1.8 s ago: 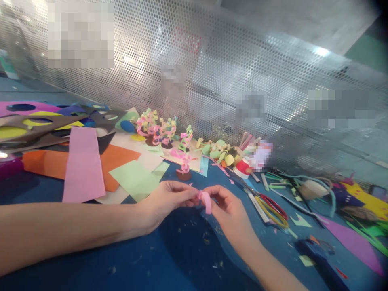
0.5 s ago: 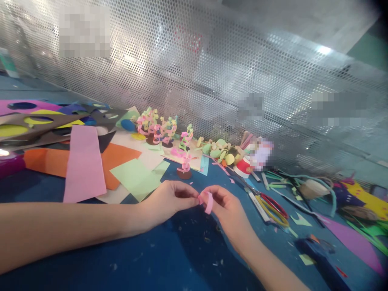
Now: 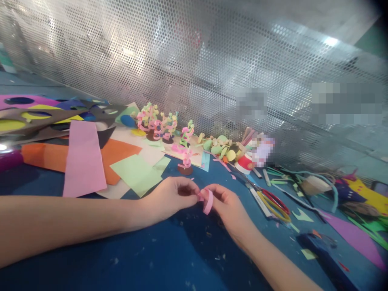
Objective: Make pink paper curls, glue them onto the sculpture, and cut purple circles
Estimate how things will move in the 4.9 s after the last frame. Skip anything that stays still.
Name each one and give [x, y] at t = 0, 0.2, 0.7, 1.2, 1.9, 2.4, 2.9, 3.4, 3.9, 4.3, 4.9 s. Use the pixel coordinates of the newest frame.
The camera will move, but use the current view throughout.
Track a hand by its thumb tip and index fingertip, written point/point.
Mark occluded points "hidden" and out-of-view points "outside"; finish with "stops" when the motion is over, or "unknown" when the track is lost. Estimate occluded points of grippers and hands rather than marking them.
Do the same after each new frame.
narrow pink paper strip: [207, 200] [208, 200] [210, 196] [203, 186] [200, 189] [199, 189] [202, 188] [200, 189] [198, 193] [200, 196] [202, 195]
left hand: [202, 196]/[200, 200] [203, 195]/[203, 197] [202, 193]/[202, 196] [201, 190]/[200, 193] [202, 193]/[202, 195] [200, 193]/[199, 197] [203, 189]/[203, 191] [202, 191]/[200, 196] [200, 186]/[201, 197] [201, 187]/[201, 199] [200, 187]/[202, 195]
right hand: [201, 190]/[200, 197] [203, 190]/[202, 198] [210, 187]/[204, 197] [210, 188]/[208, 187] [205, 193]/[204, 191] [204, 195]/[203, 194] [207, 188]/[204, 193] [203, 189]/[202, 193] [203, 200]/[197, 198] [205, 196]/[203, 196] [206, 196]/[203, 194]

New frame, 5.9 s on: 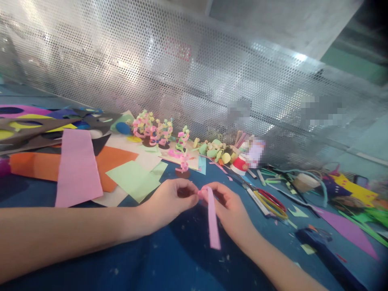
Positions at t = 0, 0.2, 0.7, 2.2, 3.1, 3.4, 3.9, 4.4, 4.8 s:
narrow pink paper strip: [209, 202] [205, 190] [204, 189] [200, 193] [199, 194] [198, 192] [198, 196] [207, 192] [200, 187]
left hand: [202, 195]/[200, 200] [201, 195]/[203, 200] [200, 196]/[204, 201] [202, 189]/[201, 194] [202, 189]/[200, 197] [200, 184]/[199, 193] [200, 186]/[198, 194] [201, 190]/[200, 194] [202, 194]/[199, 194]
right hand: [204, 193]/[202, 195] [205, 190]/[206, 199] [205, 192]/[210, 193] [205, 191]/[206, 188] [206, 190]/[205, 188] [206, 196]/[201, 190] [203, 201]/[200, 200] [205, 195]/[205, 192] [205, 193]/[205, 190]

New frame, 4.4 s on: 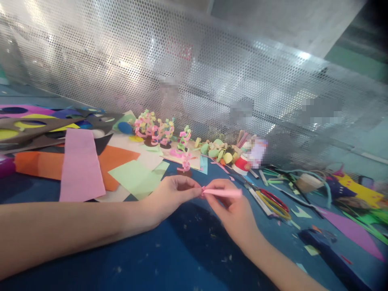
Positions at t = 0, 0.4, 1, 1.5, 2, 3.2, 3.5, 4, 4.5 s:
narrow pink paper strip: [209, 192] [202, 186] [205, 188] [205, 189] [203, 194] [204, 195] [204, 196] [200, 197] [204, 186]
left hand: [203, 189]/[202, 193] [204, 193]/[201, 193] [203, 198]/[201, 198] [204, 196]/[202, 196] [204, 194]/[205, 196] [206, 191]/[204, 196] [207, 192]/[204, 197] [202, 187]/[199, 189] [203, 188]/[202, 190]
right hand: [207, 194]/[207, 192] [207, 193]/[208, 189] [203, 193]/[205, 195] [206, 189]/[214, 190] [208, 193]/[204, 193] [209, 187]/[207, 188] [208, 188]/[210, 186] [207, 197]/[202, 193] [206, 193]/[209, 192]

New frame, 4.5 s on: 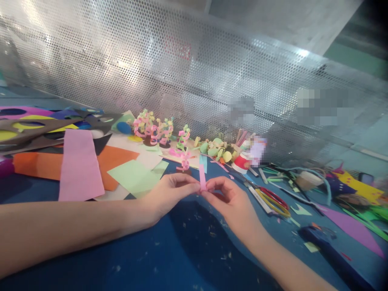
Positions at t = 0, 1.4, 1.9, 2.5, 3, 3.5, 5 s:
narrow pink paper strip: [203, 184] [202, 193] [201, 197] [202, 188] [201, 188] [201, 187] [198, 189]
left hand: [201, 186]/[201, 189] [203, 192]/[205, 199] [203, 188]/[203, 193] [202, 185]/[200, 187] [206, 190]/[210, 186] [206, 192]/[209, 187] [203, 189]/[202, 190]
right hand: [204, 191]/[208, 190] [207, 192]/[204, 194] [207, 187]/[207, 187] [205, 193]/[204, 192] [205, 191]/[203, 190] [206, 188]/[205, 190] [270, 196]/[269, 194]

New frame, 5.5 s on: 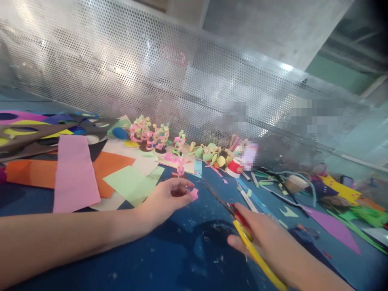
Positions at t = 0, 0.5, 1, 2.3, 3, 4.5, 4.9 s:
scissors with red and yellow handles: [239, 223] [233, 222] [232, 223] [255, 195] [261, 201] [267, 206] [267, 206]
left hand: [197, 194]/[194, 187] [197, 198]/[192, 187] [199, 199]/[192, 185] [199, 196]/[196, 187] [198, 196]/[198, 194] [202, 206]/[201, 201] [201, 207]/[201, 200]
right hand: [226, 237]/[233, 226] [221, 242]/[236, 223] [219, 244]/[236, 226] [243, 200]/[251, 214] [258, 193]/[262, 196] [204, 204]/[202, 197] [204, 204]/[203, 199]

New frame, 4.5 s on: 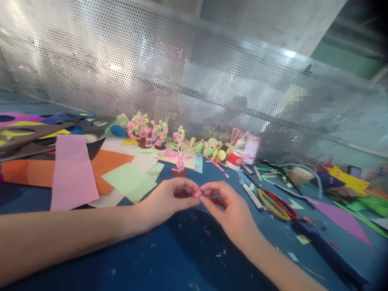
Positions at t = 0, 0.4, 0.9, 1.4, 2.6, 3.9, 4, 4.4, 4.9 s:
right hand: [203, 198]/[201, 191] [204, 198]/[202, 192] [203, 195]/[202, 201] [203, 195]/[205, 199] [204, 194]/[203, 191] [203, 196]/[200, 198] stops

